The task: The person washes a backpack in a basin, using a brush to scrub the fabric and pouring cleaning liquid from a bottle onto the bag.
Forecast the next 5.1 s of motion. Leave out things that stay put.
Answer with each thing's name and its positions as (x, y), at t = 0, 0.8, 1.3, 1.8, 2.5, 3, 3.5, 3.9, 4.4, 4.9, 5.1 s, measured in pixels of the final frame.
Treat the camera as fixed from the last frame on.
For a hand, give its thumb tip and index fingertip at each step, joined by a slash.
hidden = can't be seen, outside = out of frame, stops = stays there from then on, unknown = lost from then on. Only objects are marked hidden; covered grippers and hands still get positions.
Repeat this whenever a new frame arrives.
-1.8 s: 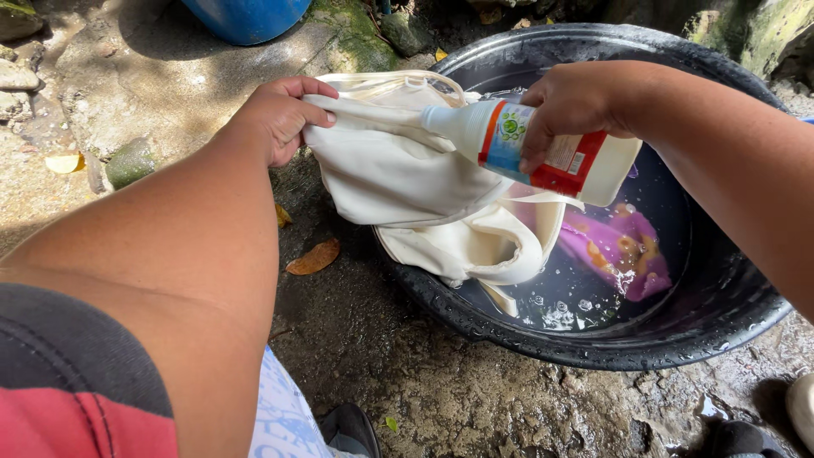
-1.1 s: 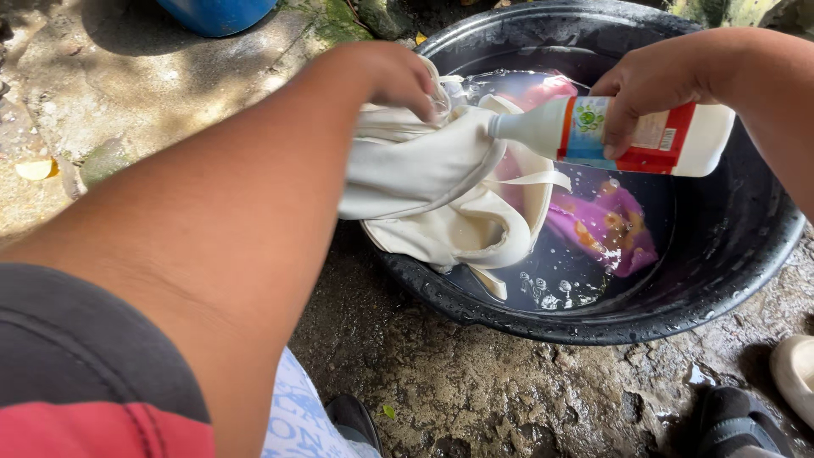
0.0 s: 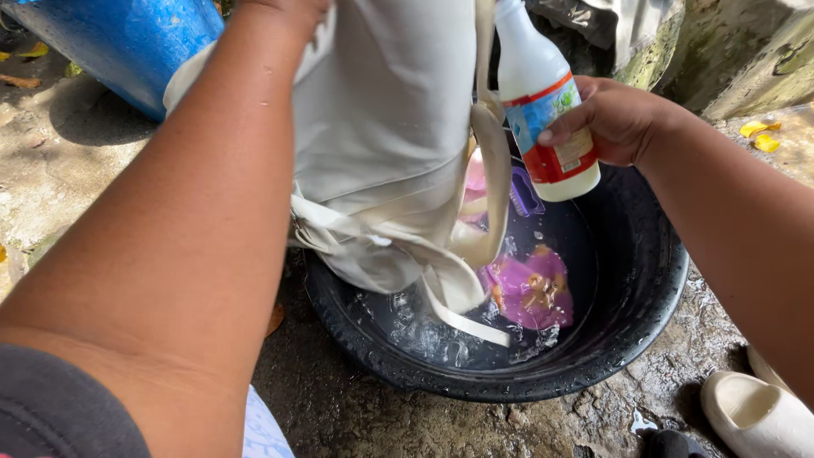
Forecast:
cream white backpack: (382, 146) (366, 245) (384, 253) (372, 241) (340, 189) (338, 231) (356, 236) (364, 230) (362, 229) (355, 227) (355, 225)
white cleaning liquid bottle with red and blue label: (544, 108) (505, 228) (497, 209) (467, 209) (449, 170) (469, 210) (454, 213) (453, 215) (448, 212) (445, 201) (465, 206)
left hand: (332, 14)/outside (379, 208)/(335, 215) (382, 201)/(380, 212) (323, 184)/(317, 170) (296, 65)/(298, 55) (298, 204)/(288, 194) (338, 204)/(333, 190) (344, 209)/(336, 192) (338, 178)/(334, 172) (328, 175)/(327, 166) (327, 168)/(325, 159)
right hand: (545, 142)/(521, 105) (509, 247)/(493, 220) (501, 230)/(493, 202) (469, 231)/(461, 206) (449, 195)/(441, 169) (474, 230)/(464, 204) (456, 234)/(452, 202) (455, 236)/(453, 208) (446, 230)/(446, 201) (448, 222)/(444, 192) (463, 227)/(459, 197)

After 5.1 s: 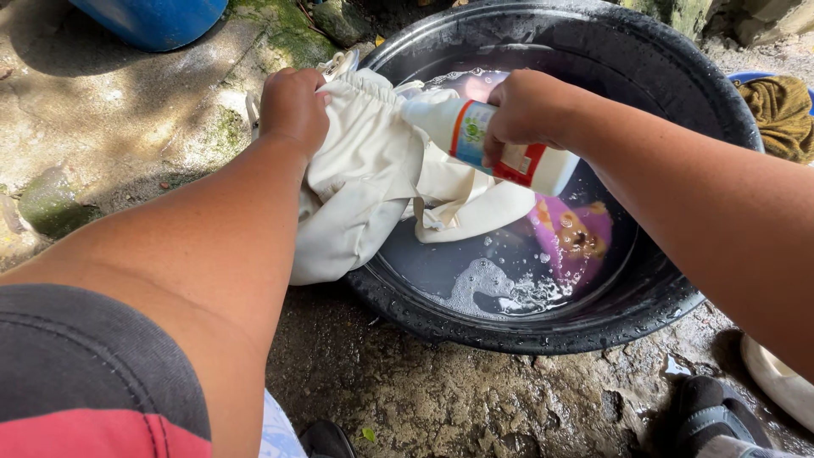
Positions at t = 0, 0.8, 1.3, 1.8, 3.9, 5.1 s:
cream white backpack: (362, 165) (356, 175) (360, 179) (359, 177) (372, 43) (376, 152)
white cleaning liquid bottle with red and blue label: (491, 140) (517, 191) (509, 205) (544, 201) (547, 77) (472, 121)
left hand: (326, 97)/(323, 86) (349, 123)/(353, 90) (366, 155)/(377, 115) (419, 164)/(404, 112) outside (343, 131)/(339, 124)
right hand: (489, 166)/(484, 129) (527, 222)/(496, 177) (522, 236)/(489, 179) (555, 228)/(527, 179) (543, 101)/(527, 83) (468, 146)/(466, 115)

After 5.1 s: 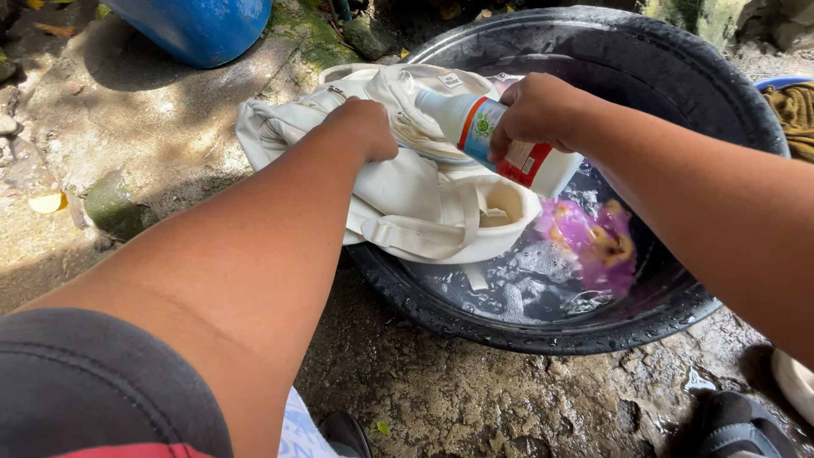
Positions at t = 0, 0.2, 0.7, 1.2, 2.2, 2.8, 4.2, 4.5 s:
cream white backpack: (407, 165) (404, 168) (396, 164) (399, 165) (400, 161) (391, 152) (389, 167) (403, 174)
white cleaning liquid bottle with red and blue label: (500, 137) (501, 136) (529, 155) (553, 173) (611, 178) (606, 183) (591, 181) (563, 146)
left hand: (377, 146)/(373, 139) (377, 152)/(370, 142) (377, 139)/(361, 131) (384, 108)/(366, 100) (504, 252)/(485, 242) (496, 227)/(492, 226) (507, 267)/(507, 253) (384, 122)/(385, 129)
right hand: (495, 161)/(494, 131) (496, 158)/(494, 128) (529, 170)/(523, 142) (552, 192)/(549, 162) (600, 193)/(601, 163) (597, 202)/(595, 179) (595, 207)/(575, 176) (567, 172)/(546, 132)

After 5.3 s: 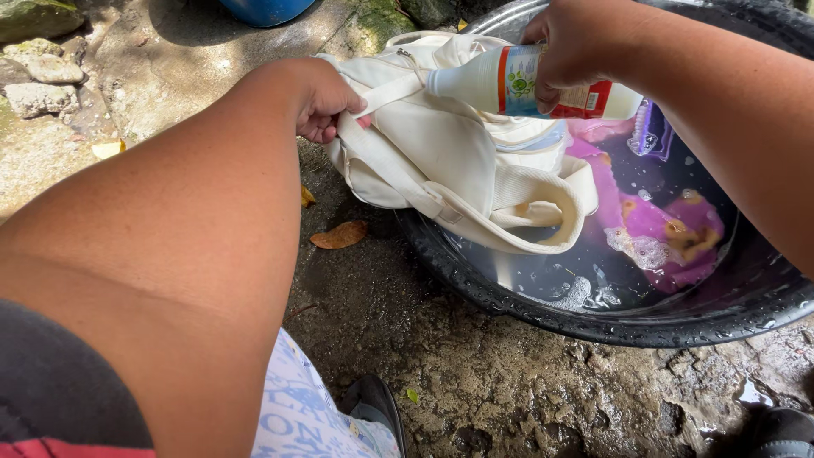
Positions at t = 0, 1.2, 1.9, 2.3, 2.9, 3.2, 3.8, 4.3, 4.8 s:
white cleaning liquid bottle with red and blue label: (534, 83) (523, 94) (525, 75) (555, 128) (550, 89) (538, 87) (559, 88) (655, 162) (651, 108)
left hand: (366, 111)/(362, 117) (376, 74)/(373, 88) (383, 46)/(377, 27) (378, 36)/(369, 20) (390, 83)/(383, 58) (386, 122)/(371, 114) (386, 110)/(362, 86) (473, 205)/(490, 163) unknown
right hand: (544, 115)/(526, 51) (536, 125)/(516, 65) (532, 113)/(517, 41) (571, 148)/(534, 90) (557, 124)/(537, 55) (549, 118)/(529, 47) (568, 122)/(554, 65) (665, 190)/(639, 142) (665, 145)/(640, 88)

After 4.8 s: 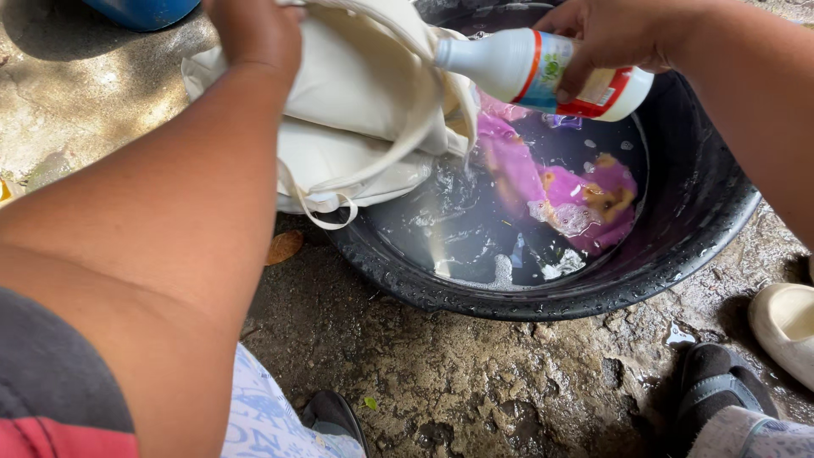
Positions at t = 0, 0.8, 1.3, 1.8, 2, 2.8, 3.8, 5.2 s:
cream white backpack: (348, 120) (350, 114) (336, 96) (351, 114) (355, 126) (349, 124) stops
white cleaning liquid bottle with red and blue label: (547, 73) (502, 67) (535, 103) (511, 61) (498, 71) (474, 82) (467, 74) (464, 100)
right hand: (563, 108)/(536, 55) (505, 90)/(493, 47) (536, 120)/(527, 83) (513, 85)/(500, 51) (505, 95)/(488, 52) (483, 103)/(467, 50) (474, 99)/(459, 48) (477, 128)/(451, 71)

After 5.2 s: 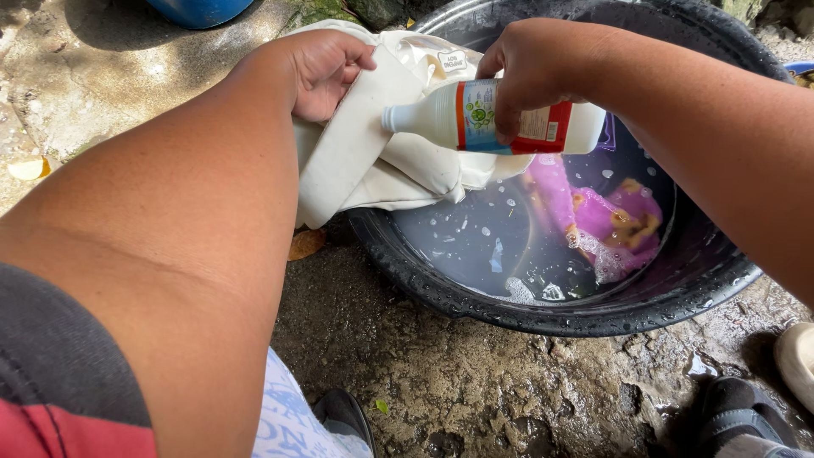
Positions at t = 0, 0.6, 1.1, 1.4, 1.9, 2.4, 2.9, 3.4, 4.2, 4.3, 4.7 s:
cream white backpack: (382, 127) (364, 127) (377, 137) (374, 128) (365, 124) (405, 133) (383, 109) (382, 108) (385, 119) (388, 118) (381, 123)
white cleaning liquid bottle with red and blue label: (496, 118) (486, 138) (487, 109) (470, 150) (461, 154) (580, 104) (594, 114) (589, 50) (508, 78) (514, 79) (516, 84)
left hand: (375, 68)/(393, 73) (358, 119)/(354, 121) (378, 26)/(370, 40) (375, 24)/(369, 36) (363, 24)/(360, 30) (412, 48)/(414, 36) (477, 83)/(455, 109) (388, 32)/outside (380, 123)/(351, 22) (381, 124)/(351, 23) (374, 127)/(353, 33)
right hand: (507, 146)/(485, 90) (500, 161)/(472, 111) (497, 138)/(476, 75) (493, 169)/(462, 117) (483, 175)/(451, 125) (579, 126)/(568, 89) (596, 138)/(588, 98) (578, 70)/(575, 33) (514, 104)/(508, 57) (517, 103)/(511, 55) (522, 106)/(515, 61)

